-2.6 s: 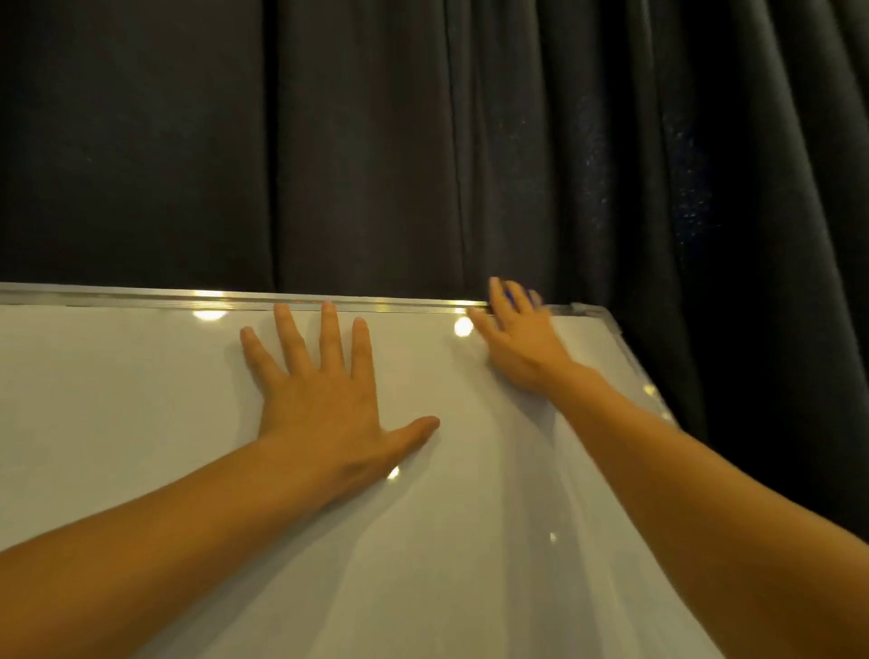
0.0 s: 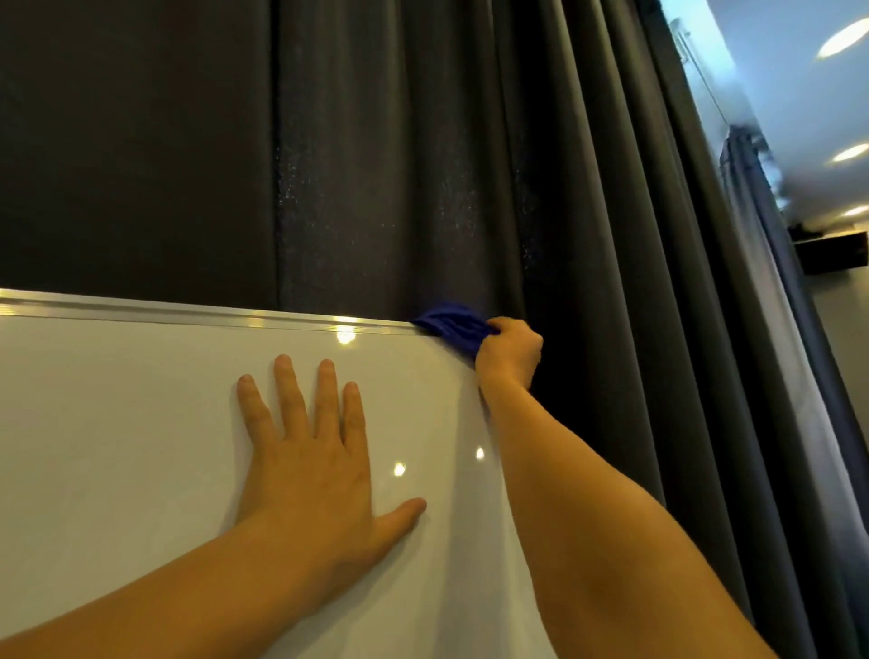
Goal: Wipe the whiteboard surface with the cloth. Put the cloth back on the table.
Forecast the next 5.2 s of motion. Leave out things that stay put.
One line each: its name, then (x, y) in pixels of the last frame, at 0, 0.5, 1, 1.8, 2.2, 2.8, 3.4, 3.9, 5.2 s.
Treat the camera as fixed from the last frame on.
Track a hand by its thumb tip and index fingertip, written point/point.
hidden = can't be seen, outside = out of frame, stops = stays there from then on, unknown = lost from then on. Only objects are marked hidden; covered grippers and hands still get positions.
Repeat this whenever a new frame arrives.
blue cloth: (458, 327) (442, 386) outside hidden hidden hidden outside outside outside
left hand: (421, 496)/(350, 376) (410, 489)/(338, 377) (416, 509)/(442, 487) unknown
right hand: (506, 345)/(494, 329) (533, 490)/(514, 493) (521, 337)/(472, 330) unknown

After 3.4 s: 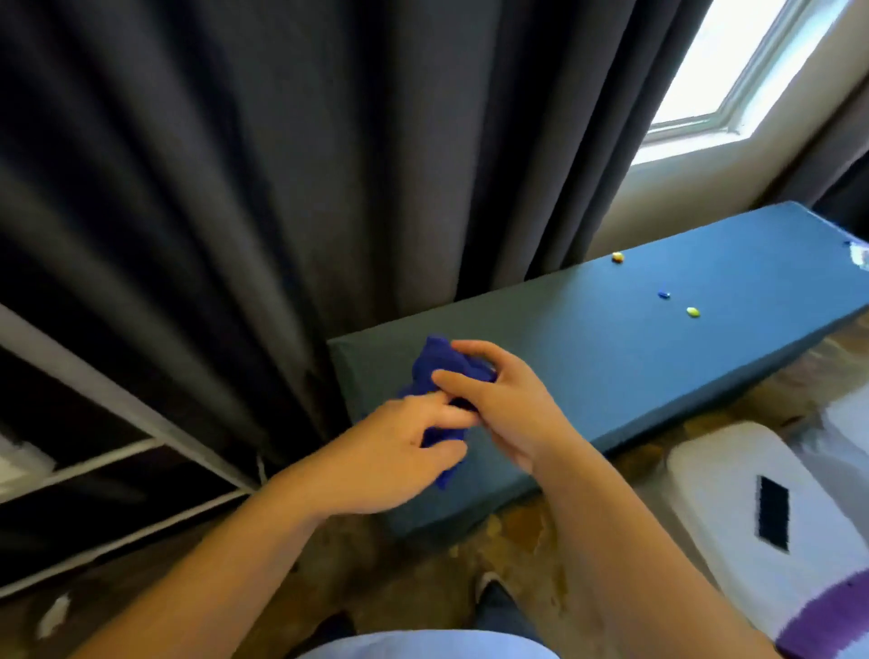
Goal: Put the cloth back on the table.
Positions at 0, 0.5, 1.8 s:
blue cloth: (443, 387) (452, 375) (438, 456)
left hand: (466, 440)/(496, 438) (423, 404)/(432, 390) (407, 461)/(397, 467)
right hand: (434, 376)/(442, 352) (489, 373)/(467, 368) (475, 450)/(458, 431)

